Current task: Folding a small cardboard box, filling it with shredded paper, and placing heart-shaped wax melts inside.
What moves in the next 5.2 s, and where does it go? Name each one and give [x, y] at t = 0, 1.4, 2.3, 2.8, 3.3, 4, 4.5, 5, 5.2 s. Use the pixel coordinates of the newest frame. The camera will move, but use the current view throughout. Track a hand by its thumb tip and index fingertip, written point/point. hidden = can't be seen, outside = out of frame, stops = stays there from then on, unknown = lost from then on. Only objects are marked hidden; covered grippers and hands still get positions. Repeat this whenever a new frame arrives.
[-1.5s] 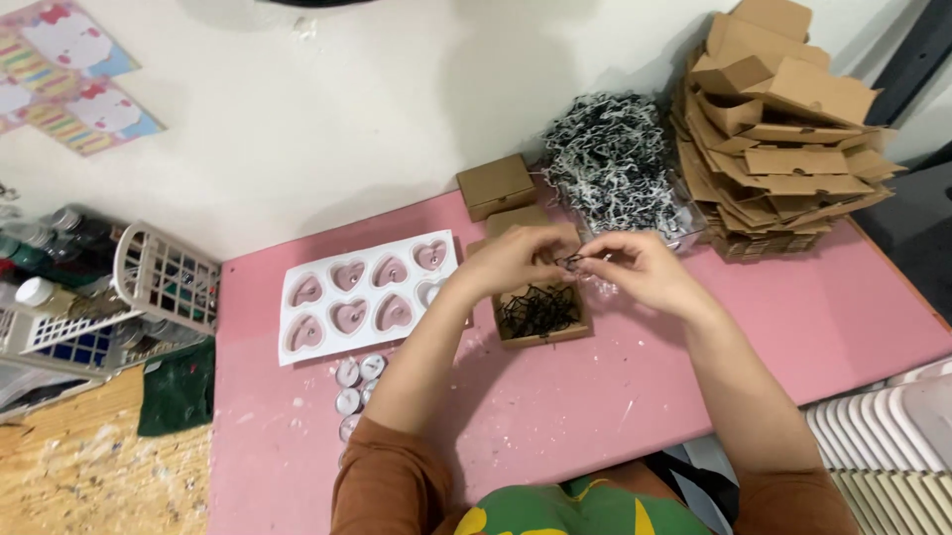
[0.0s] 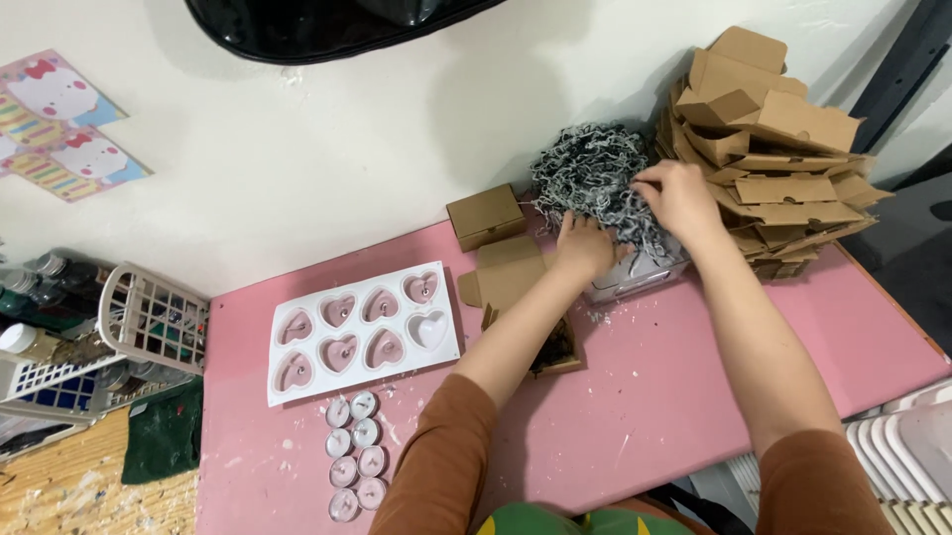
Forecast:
tuft of black shredded paper: hidden [623, 246] [524, 331] [538, 341] stops
left hand: [635, 249]/[616, 236] [556, 233]/[565, 206] [512, 333]/[508, 315] [539, 356]/[538, 331] [584, 286]/[582, 277] [587, 229]/[586, 222] [581, 228]/[582, 232] [586, 215]/[585, 210] [587, 214]/[586, 196]
right hand: [636, 187]/[639, 181] [627, 237]/[620, 229] [547, 331]/[541, 323] [611, 252]/[604, 245] [597, 255]/[599, 234] [603, 229]/[606, 213] [610, 220]/[606, 217] [597, 253]/[597, 234] [608, 247]/[608, 244]

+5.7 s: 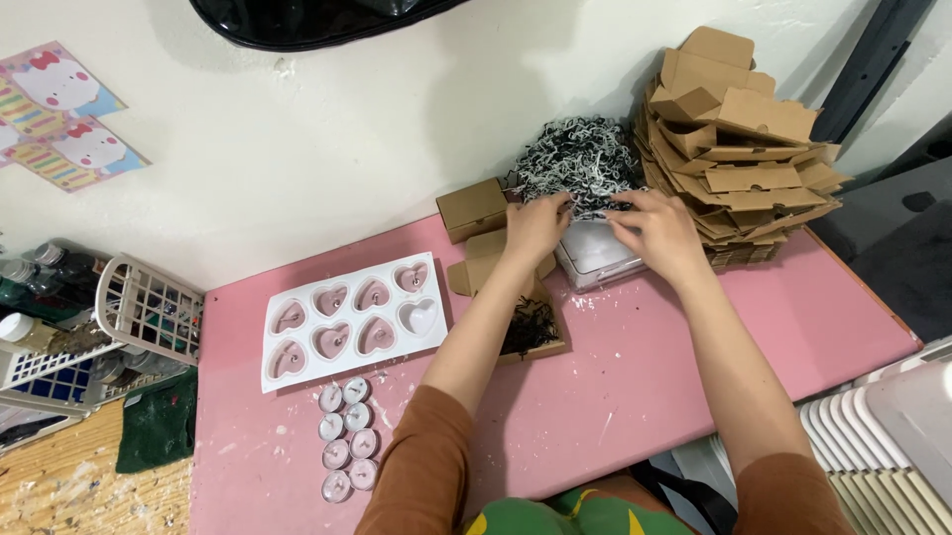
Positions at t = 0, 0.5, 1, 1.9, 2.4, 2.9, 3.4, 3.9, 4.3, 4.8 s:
small clear plastic bag: [591, 224] [604, 232] [589, 229] [511, 334] [510, 346] [509, 355] [515, 375] [488, 375] [451, 357] [474, 392]
left hand: [568, 213]/[568, 197] [598, 239]/[590, 233] [544, 232]/[550, 232] [477, 326]/[492, 323] [486, 345]/[488, 341] [496, 364]/[495, 333] [494, 369]/[494, 360] [445, 346]/[448, 343] [386, 333]/[389, 329] [443, 362]/[444, 356]
right hand: [615, 227]/[610, 218] [619, 219]/[612, 210] [634, 210]/[623, 199] [516, 340]/[504, 342] [511, 358]/[504, 330] [516, 371]/[516, 366] [513, 375]/[511, 367] [514, 389]/[515, 399] [507, 395]/[511, 406] [471, 372]/[466, 348]

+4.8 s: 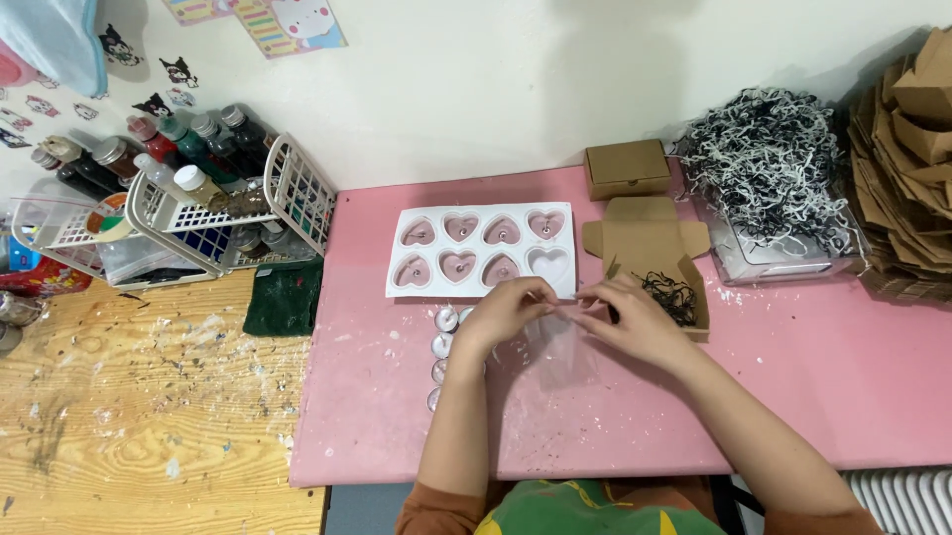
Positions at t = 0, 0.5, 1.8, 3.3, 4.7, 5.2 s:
pink heart-shaped wax candle: [546, 224] [546, 224] [546, 224] [546, 224] [546, 224] [564, 203]
small clear plastic bag: [561, 345] [570, 358] [584, 354] stops
white silicone heart mold: [480, 248] [480, 248] [485, 252] [496, 239] stops
left hand: [549, 306]/[551, 301] [545, 317]/[555, 302] [575, 290]/[566, 289] [558, 189]/[548, 195] stops
right hand: [579, 323]/[579, 299] [583, 331]/[582, 313] [575, 209]/[578, 224] [572, 190]/[567, 198] [579, 187]/[582, 191] [575, 205]/[570, 195]

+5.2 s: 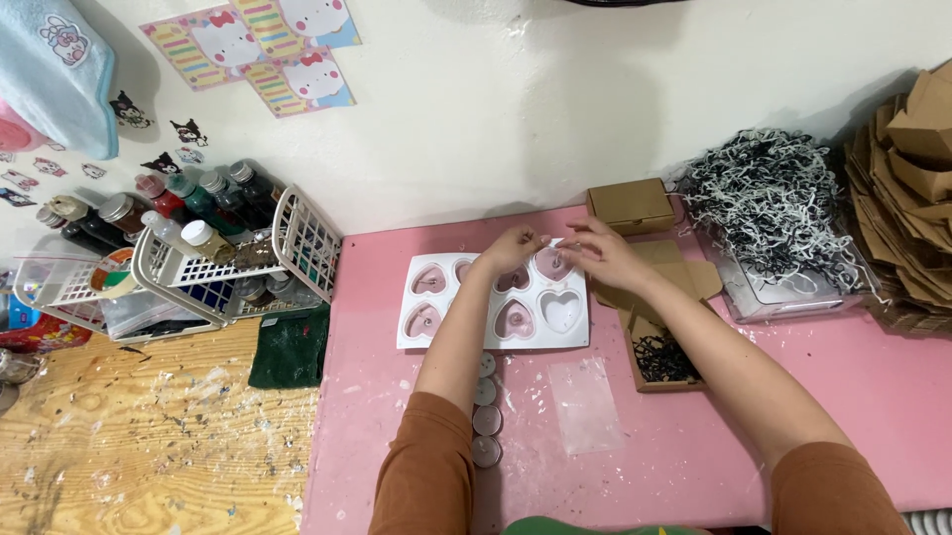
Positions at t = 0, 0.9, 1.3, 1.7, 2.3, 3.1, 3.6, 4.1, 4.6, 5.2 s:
pink heart-shaped wax candle: [553, 262] [556, 266] [560, 262] [575, 291] [576, 321] [581, 334] [581, 335] [580, 336] [579, 341] [553, 333]
white silicone heart mold: [494, 297] [496, 304] [492, 333] stops
left hand: [549, 238]/[537, 246] [543, 231]/[534, 227] [545, 250]/[544, 236] [566, 285]/[570, 270] [575, 314]/[561, 304] [580, 317]/[568, 310] [578, 322]/[569, 318] [585, 329]/[573, 327] [581, 344]/[573, 333] [553, 335]/[545, 328]
right hand: [566, 254]/[561, 244] [567, 265]/[568, 256] [568, 243]/[571, 247] [586, 273]/[583, 271] [587, 308]/[587, 311] [601, 321]/[600, 324] [600, 324]/[600, 327] [598, 325]/[598, 328] [601, 324]/[600, 328] [582, 314]/[585, 309]

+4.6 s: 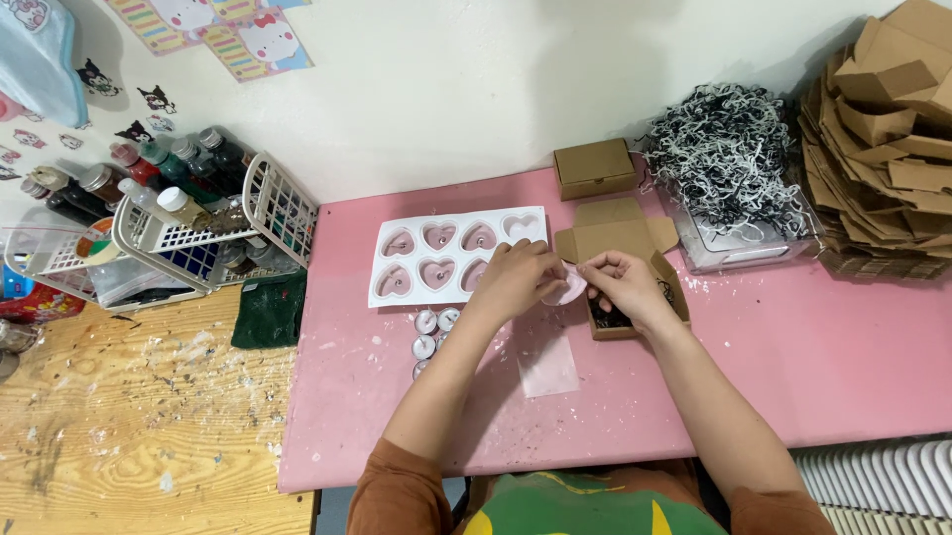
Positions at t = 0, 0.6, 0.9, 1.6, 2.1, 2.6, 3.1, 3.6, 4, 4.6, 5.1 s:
pink heart-shaped wax candle: [562, 285] [536, 280] [533, 276] [522, 281] stops
small clear plastic bag: [546, 357] [546, 357] [546, 357] [546, 357] [552, 359] [553, 354] [582, 287] [579, 284] [573, 308] [571, 315] [580, 339]
left hand: [562, 286]/[554, 275] [536, 280]/[529, 273] [529, 278]/[524, 274] [519, 280]/[515, 275] [514, 285]/[511, 279] [566, 307]/[562, 302] [558, 291]/[563, 284] [544, 287]/[550, 286] [559, 306]/[553, 311] [577, 321]/[566, 299] [575, 336]/[574, 325]
right hand: [583, 267]/[582, 273] [564, 258]/[567, 254] [577, 278]/[585, 274] [580, 323]/[576, 309] [569, 385]/[559, 364] [563, 384]/[554, 363] [607, 278]/[608, 244] [609, 297]/[601, 293] [596, 327]/[603, 263] [597, 333]/[596, 324] [590, 344]/[592, 343]

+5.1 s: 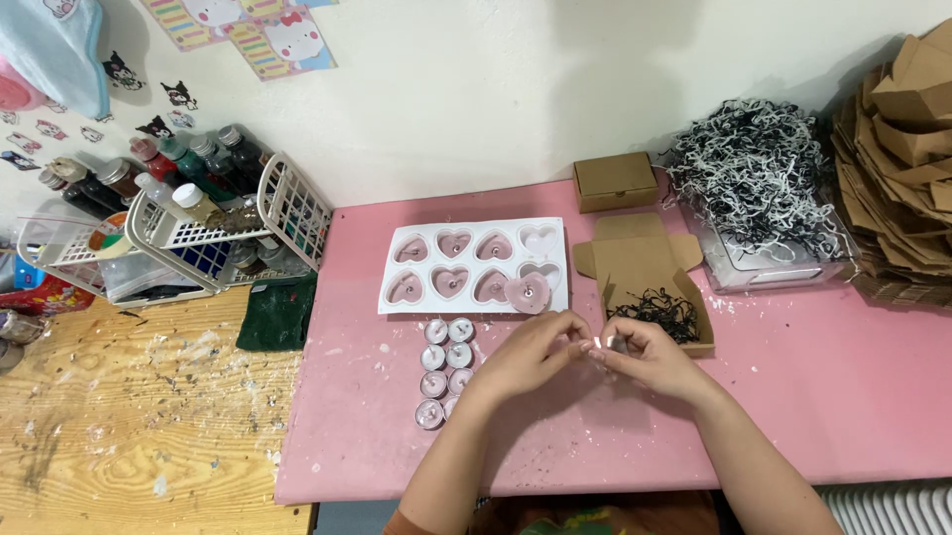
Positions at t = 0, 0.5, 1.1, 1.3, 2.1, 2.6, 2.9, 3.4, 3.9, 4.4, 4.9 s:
pink heart-shaped wax candle: [528, 293] [528, 293] [528, 293] [528, 293] [537, 289] [550, 286] [570, 280] [608, 263] [622, 294] [626, 303] [622, 307]
small clear plastic bag: [592, 351] [564, 340] [522, 301] [508, 299] [505, 283] [502, 269] [507, 272] [520, 317] [602, 399] [611, 374] [571, 376]
left hand: [585, 350]/[584, 339] [532, 303]/[530, 303] [471, 265]/[471, 267] [461, 266]/[464, 269] [470, 262]/[470, 265] [471, 264]/[468, 265] [470, 265]/[468, 266] [462, 285]/[467, 286] [581, 351]/[577, 348] [586, 343]/[588, 339] [587, 325]/[587, 325]
right hand: [598, 359]/[601, 358] [596, 369]/[593, 380] [584, 330]/[581, 305] [563, 316]/[560, 265] [549, 319]/[537, 265] [565, 312]/[552, 258] [583, 305]/[571, 251] [634, 284]/[617, 228] [649, 305]/[623, 241] [649, 310]/[623, 251] [640, 312]/[610, 266]

